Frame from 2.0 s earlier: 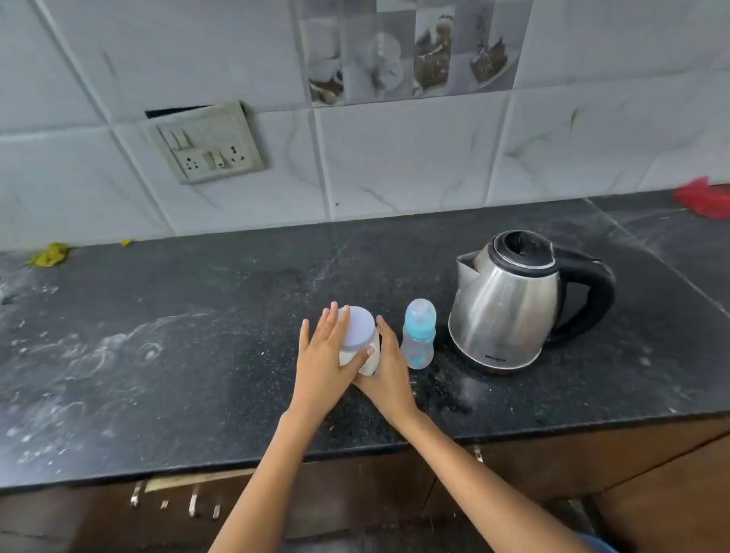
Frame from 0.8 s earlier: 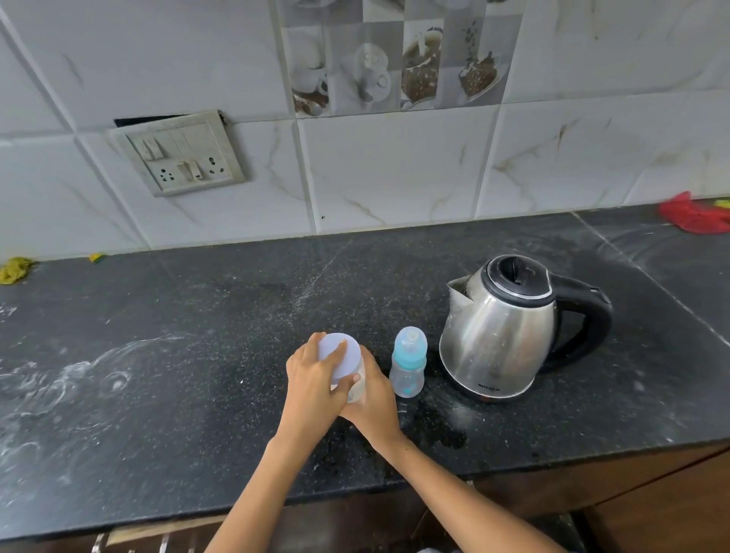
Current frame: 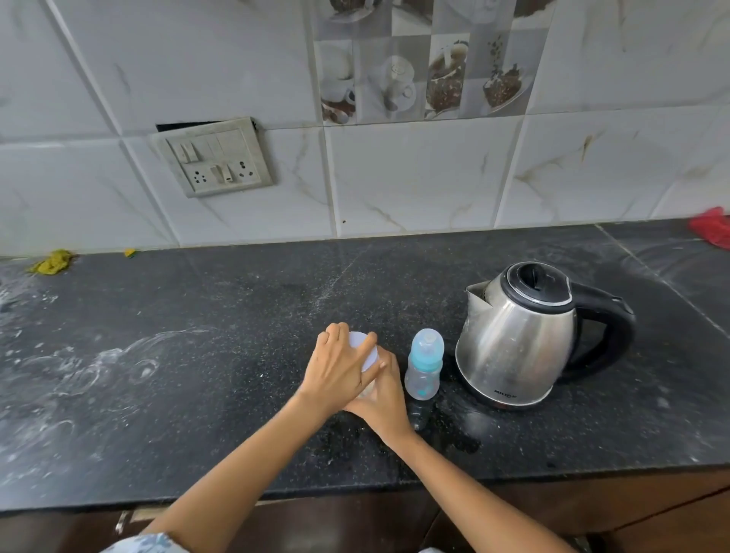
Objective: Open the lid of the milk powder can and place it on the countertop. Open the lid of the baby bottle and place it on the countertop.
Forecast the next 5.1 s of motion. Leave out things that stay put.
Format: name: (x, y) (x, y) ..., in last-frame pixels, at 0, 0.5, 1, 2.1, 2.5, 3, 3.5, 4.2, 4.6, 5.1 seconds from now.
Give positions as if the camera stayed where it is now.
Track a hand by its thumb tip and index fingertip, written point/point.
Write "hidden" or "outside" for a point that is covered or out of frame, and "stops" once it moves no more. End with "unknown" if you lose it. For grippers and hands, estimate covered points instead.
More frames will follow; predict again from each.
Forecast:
lavender round jar lid: (356, 352) (354, 354) (357, 355) (348, 447) (354, 434) stops
clear baby bottle: (422, 381) (422, 381) (422, 381) (422, 381) (422, 381) (429, 370) (440, 377) (445, 368) (443, 374) (438, 378)
blue baby bottle cap: (427, 350) (427, 350) (427, 350) (427, 350) (427, 350) (429, 342) (444, 336) (440, 321) (431, 334) (437, 340)
left hand: (383, 356)/(362, 340) (362, 366)/(349, 321) (352, 375)/(376, 319) (359, 465)/(358, 439) (375, 443)/(376, 423) (430, 365)/(425, 321) (453, 359)/(448, 303) (455, 341)/(439, 292) (460, 345)/(428, 306) (443, 362)/(439, 312)
right hand: (331, 393)/(357, 355) (328, 401)/(367, 356) (331, 401)/(369, 355) (416, 429)/(412, 412) (427, 403)/(447, 377) (411, 369)/(426, 343) (429, 378)/(434, 344) (420, 367)/(437, 337) (417, 366)/(445, 351) (414, 374)/(440, 352)

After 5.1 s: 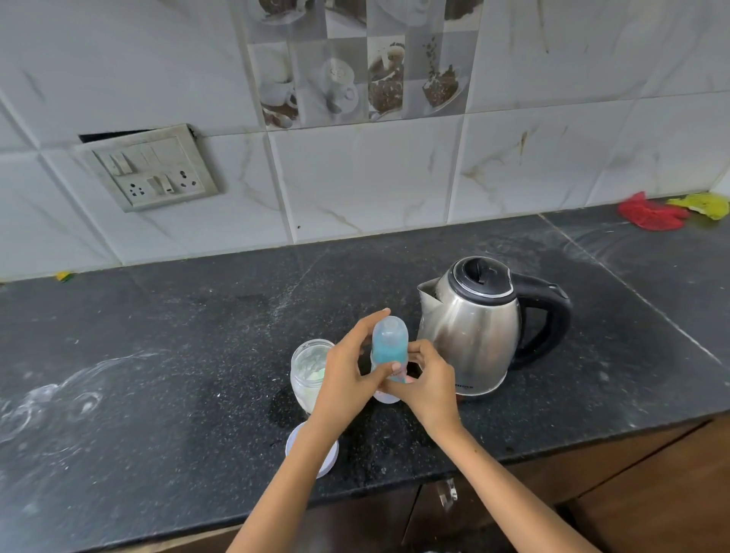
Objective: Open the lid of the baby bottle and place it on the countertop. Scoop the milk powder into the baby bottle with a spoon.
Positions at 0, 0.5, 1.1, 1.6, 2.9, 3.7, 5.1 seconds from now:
clear baby bottle: (388, 382) (383, 380) (372, 381) stops
blue baby bottle cap: (390, 342) (369, 357) (400, 435) stops
left hand: (398, 362)/(390, 313) (379, 378)/(367, 334) (404, 457)/(407, 414) (361, 410)/(352, 378) (347, 409)/(328, 351) (344, 408)/(324, 346) (329, 408)/(310, 346)
right hand: (373, 377)/(397, 352) (367, 387)/(389, 361) (425, 385)/(427, 373) (384, 357)/(384, 352) (334, 392)/(326, 388) (344, 371)/(337, 368) (353, 363)/(352, 357)

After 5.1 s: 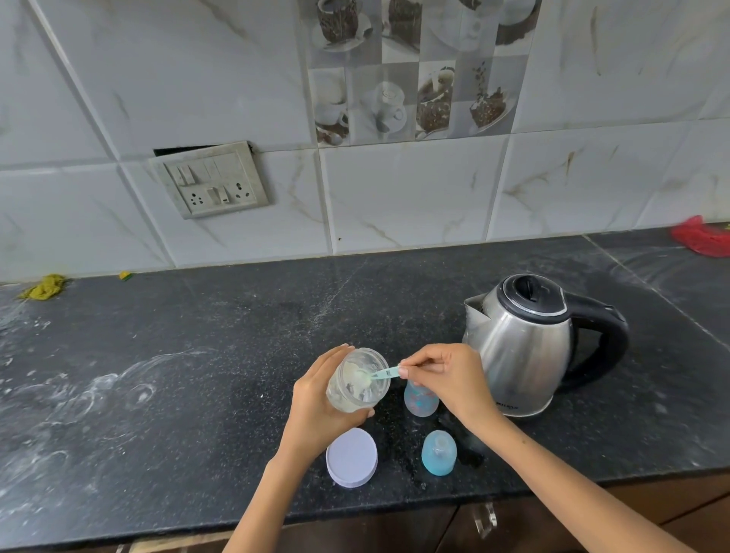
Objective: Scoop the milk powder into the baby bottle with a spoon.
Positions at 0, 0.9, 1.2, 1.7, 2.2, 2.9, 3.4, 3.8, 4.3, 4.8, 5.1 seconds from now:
clear baby bottle: (421, 395) (421, 395) (421, 395) (421, 395) (433, 385) (442, 379) (451, 377) stops
small mint green scoop: (378, 375) (374, 365) (378, 365) (388, 364) (453, 363) (468, 363) (468, 371) (463, 369) (458, 365) (460, 366) (463, 375)
left hand: (373, 415)/(357, 353) (374, 412)/(356, 352) (382, 407)/(357, 356) (378, 408)/(339, 354) (438, 410)/(422, 379) (450, 392)/(420, 351) (447, 387)/(441, 357) (452, 393)/(452, 364) (458, 395)/(449, 356) stops
right hand: (399, 373)/(399, 366) (401, 376)/(401, 371) (405, 372)/(407, 366) (418, 372)/(420, 368) (485, 378)/(485, 375) (499, 375)/(500, 372) (491, 376)/(492, 367) (484, 373)/(477, 365) (500, 383)/(488, 376) (490, 384)/(480, 380) (488, 369)/(474, 373)

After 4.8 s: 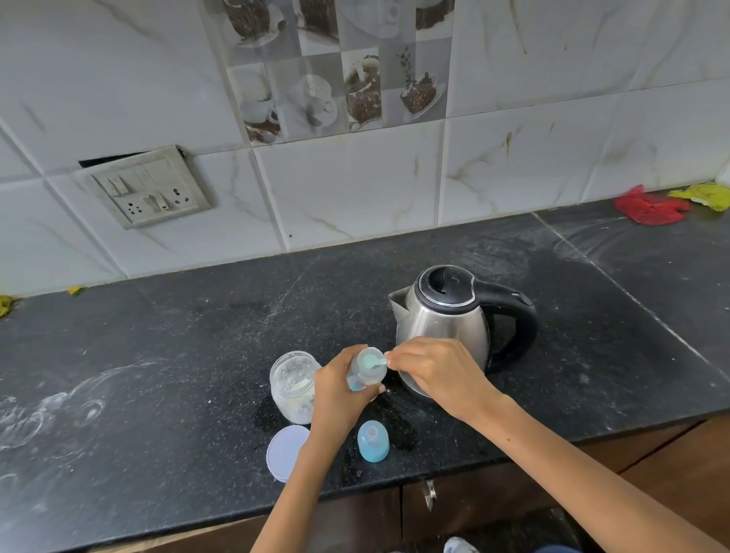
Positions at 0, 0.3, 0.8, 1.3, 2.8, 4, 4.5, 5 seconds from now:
clear baby bottle: (366, 372) (368, 375) (370, 375) (367, 375) (373, 378) (368, 381) (367, 385) (362, 398)
small mint green scoop: (376, 361) (380, 369) (379, 362) (376, 361) (384, 369) (378, 370) (383, 364) (323, 359)
left hand: (382, 387)/(372, 352) (383, 388)/(373, 355) (387, 389)/(373, 354) (386, 389)/(367, 356) (384, 391)/(377, 357) (386, 393)/(370, 360) (388, 397)/(361, 362) (312, 422)/(305, 409)
right hand: (406, 376)/(395, 373) (404, 362)/(391, 367) (400, 355)/(389, 355) (402, 356)/(393, 354) (415, 382)/(407, 384) (394, 360)/(386, 361) (403, 364)/(405, 360) (349, 361)/(350, 357)

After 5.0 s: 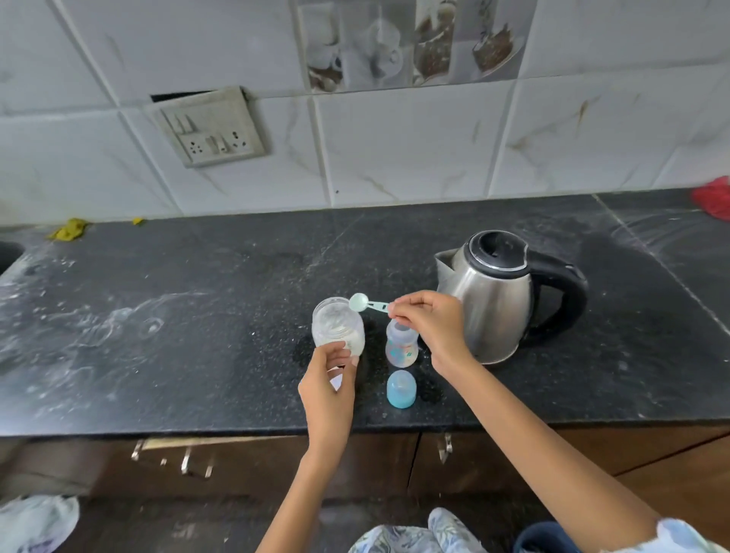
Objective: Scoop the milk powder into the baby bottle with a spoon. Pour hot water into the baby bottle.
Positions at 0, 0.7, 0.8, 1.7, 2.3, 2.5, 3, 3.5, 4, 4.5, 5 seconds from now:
clear baby bottle: (401, 344) (401, 344) (401, 344) (418, 327) (420, 320) (421, 312) (429, 321) (427, 330) stops
small mint green scoop: (368, 303) (339, 325) hidden hidden hidden hidden hidden hidden hidden hidden hidden
steel electric kettle with black handle: (488, 298) (488, 298) (488, 298) (489, 300) (491, 302) (503, 307) (518, 310) (521, 316) (528, 316) (534, 317) (537, 317)
left hand: (351, 359)/(347, 346) (367, 360)/(362, 348) (383, 356)/(375, 342) (434, 334)/(412, 309) (431, 330)/(414, 300) (433, 324)/(414, 293) (438, 337)/(425, 307) (440, 348)/(426, 317) (439, 349)/(429, 316) (436, 349)/(431, 313) (432, 346)/(430, 312)
right hand: (392, 311)/(393, 307) (372, 309)/(376, 306) (400, 314)/(401, 311) (546, 279)/(560, 260) (531, 287)/(538, 248) (528, 283)/(533, 241) (517, 279)/(511, 239) (511, 284)/(498, 245) (515, 282)/(502, 245) (518, 285)/(507, 248) (521, 285)/(509, 248)

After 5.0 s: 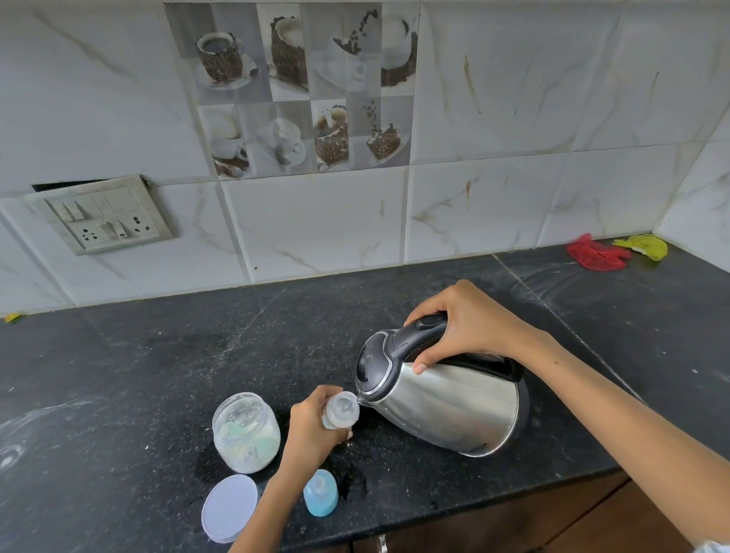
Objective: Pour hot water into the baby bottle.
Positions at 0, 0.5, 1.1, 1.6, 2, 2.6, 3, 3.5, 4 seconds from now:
steel electric kettle with black handle: (440, 393) (440, 394) (442, 394) (444, 395) (445, 395) (440, 395) (428, 383) (411, 376) (405, 376)
left hand: (349, 435)/(344, 397) (348, 436)/(342, 400) (350, 440)/(345, 401) (352, 440)/(346, 400) (354, 441)/(346, 400) (360, 437)/(350, 400) (361, 426)/(344, 392) (346, 423)/(328, 391) (348, 425)/(330, 392)
right hand: (413, 370)/(402, 329) (412, 371)/(401, 331) (413, 372)/(402, 331) (412, 369)/(402, 331) (414, 370)/(405, 332) (419, 364)/(409, 327) (429, 350)/(426, 310) (431, 353)/(441, 320) (433, 363)/(448, 343)

